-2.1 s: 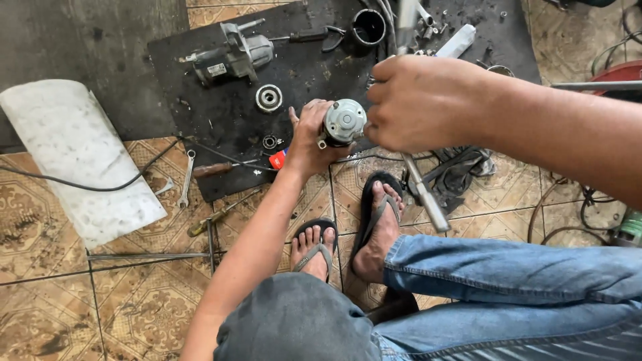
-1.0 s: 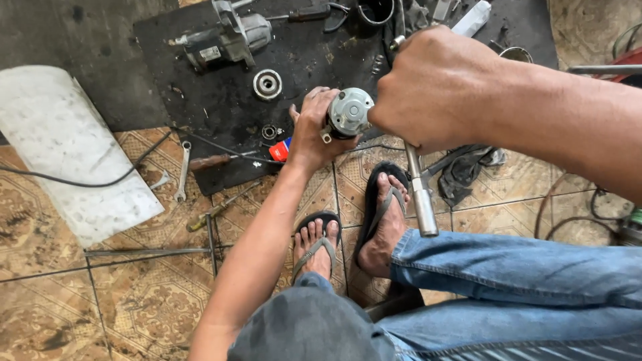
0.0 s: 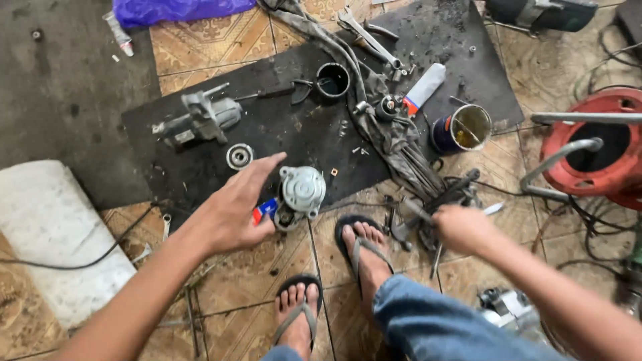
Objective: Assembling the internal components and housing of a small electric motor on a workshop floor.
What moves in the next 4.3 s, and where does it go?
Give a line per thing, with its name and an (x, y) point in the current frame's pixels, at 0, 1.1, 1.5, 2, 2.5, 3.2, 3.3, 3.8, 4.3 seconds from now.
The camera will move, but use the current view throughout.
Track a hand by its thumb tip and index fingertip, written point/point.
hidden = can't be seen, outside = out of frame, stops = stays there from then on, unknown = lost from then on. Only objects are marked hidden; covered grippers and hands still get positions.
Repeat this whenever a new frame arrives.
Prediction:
Y-shaped socket wrench: (446, 227) (411, 224) stops
motor body with silver end cap: (301, 193) (302, 172) (302, 173) (301, 172) (301, 163) (295, 183) stops
left hand: (274, 223)/(284, 157) (303, 205)/(287, 166) (303, 207)/(287, 168) (304, 206)/(287, 167) (309, 200)/(291, 159) (304, 176)/(303, 161) (300, 195)/(299, 177) (299, 200)/(305, 190) (296, 194)/(298, 191)
right hand: (438, 235)/(445, 230) (409, 62)/(410, 57) (394, 57)/(395, 54) (405, 39)/(399, 35) (403, 51)/(403, 47) (315, 163)/(313, 165) (307, 178)/(308, 181) (363, 166)/(339, 155) (380, 150)/(384, 136)

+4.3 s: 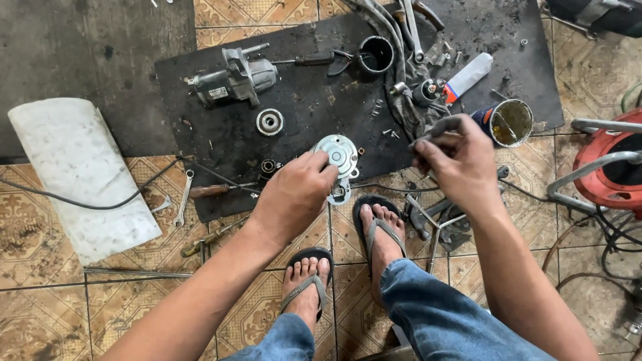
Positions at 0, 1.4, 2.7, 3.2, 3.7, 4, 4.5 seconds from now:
motor body with silver end cap: (336, 160) (320, 156) (326, 158) (327, 152) (328, 153) (330, 154) (337, 156)
left hand: (325, 179)/(327, 176) (331, 173)/(333, 171) (336, 170)/(336, 163) (335, 174)/(338, 167) (335, 172)/(332, 164) stops
right hand: (420, 144)/(428, 130) (345, 131)/(337, 124) (341, 140)/(351, 133) (338, 140)/(348, 134) (339, 140)/(348, 135) (336, 140)/(350, 131) (351, 129)/(353, 118)

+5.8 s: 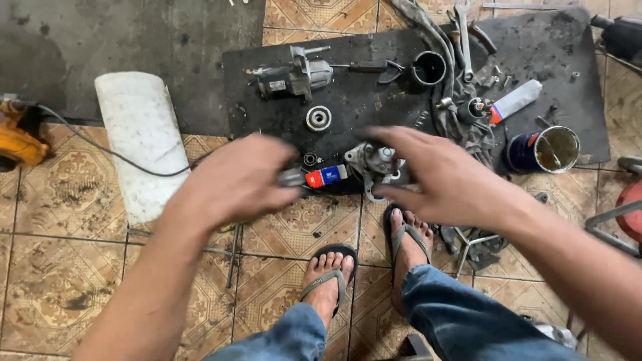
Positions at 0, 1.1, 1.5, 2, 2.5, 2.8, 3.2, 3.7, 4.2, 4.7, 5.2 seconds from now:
screwdriver with brown handle: (289, 178) (399, 113) (397, 117) (378, 134) (402, 123) (381, 128) (389, 132) (387, 136) (394, 135) (402, 130) (395, 129)
left hand: (292, 190)/(273, 187) (385, 143)/(397, 128) (386, 144)/(397, 132) (378, 149)/(389, 147) (388, 142)/(401, 129) (393, 148)/(399, 145) (397, 146)/(393, 151) (391, 153)/(397, 155) (399, 147)/(402, 153) (388, 148)/(404, 142) (398, 138)/(413, 135)
right hand: (390, 190)/(375, 134) (411, 121)/(408, 95) (410, 125)/(403, 98) (425, 143)/(425, 148) (436, 111)/(451, 116) (399, 115)/(432, 126) (413, 126)/(420, 114) (407, 125)/(429, 122) (422, 133)/(426, 117) (407, 135)/(425, 108) (402, 123)/(415, 122)

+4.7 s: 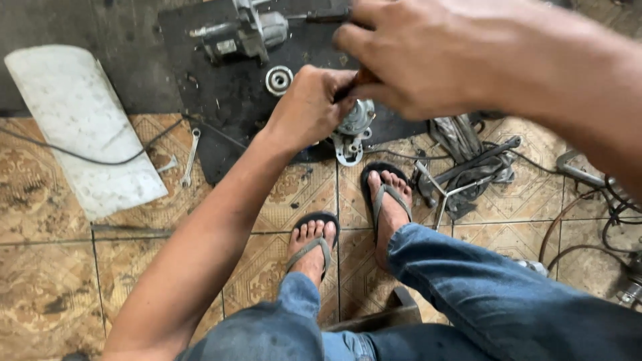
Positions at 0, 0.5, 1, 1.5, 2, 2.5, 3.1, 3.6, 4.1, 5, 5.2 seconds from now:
screwdriver with brown handle: (361, 78) (353, 79) (364, 62) (359, 69) (373, 55) (396, 100) (364, 101) (360, 114) (358, 120) (348, 126) (348, 125)
left hand: (348, 101)/(365, 92) (358, 87)/(374, 82) (358, 85)/(371, 76) (361, 85)/(369, 85) (360, 86)/(371, 84) (357, 92)/(372, 87) (349, 118)/(360, 107) (348, 126)/(360, 111) (355, 127)/(359, 118) (356, 135)/(344, 141) (359, 139)/(346, 135)
right hand: (365, 81)/(382, 46) (359, 68)/(374, 66) (369, 83)/(370, 63) (357, 70)/(383, 67) (368, 79)/(382, 62) (395, 92)/(399, 50) (389, 101)/(364, 83) (384, 114)/(359, 95) (344, 122)/(397, 80) (382, 137)/(363, 97) (376, 132)/(361, 98)

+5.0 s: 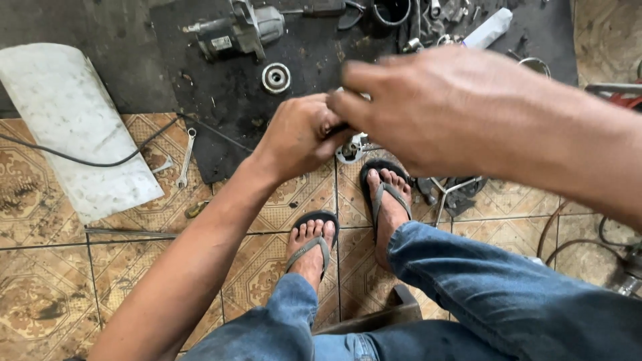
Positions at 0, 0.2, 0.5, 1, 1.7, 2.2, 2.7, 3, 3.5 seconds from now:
screwdriver with brown handle: (341, 124) (342, 123) (340, 121) (340, 123) (340, 117) (366, 113) (411, 58) (417, 44) (379, 66)
left hand: (350, 133)/(338, 139) (353, 138)/(339, 133) (348, 129)/(344, 133) (351, 131)/(358, 126) (351, 125)/(353, 125) (348, 135)/(366, 79) (378, 101)/(332, 62) (433, 80)/(429, 9) (442, 49)/(407, 78)
right hand: (377, 134)/(357, 94) (370, 130)/(355, 95) (368, 118)/(365, 98) (366, 123)/(373, 92) (416, 126)/(361, 97) (384, 124)/(381, 97) (429, 87)/(427, 72) (434, 36)/(436, 31) (481, 175)/(469, 156)

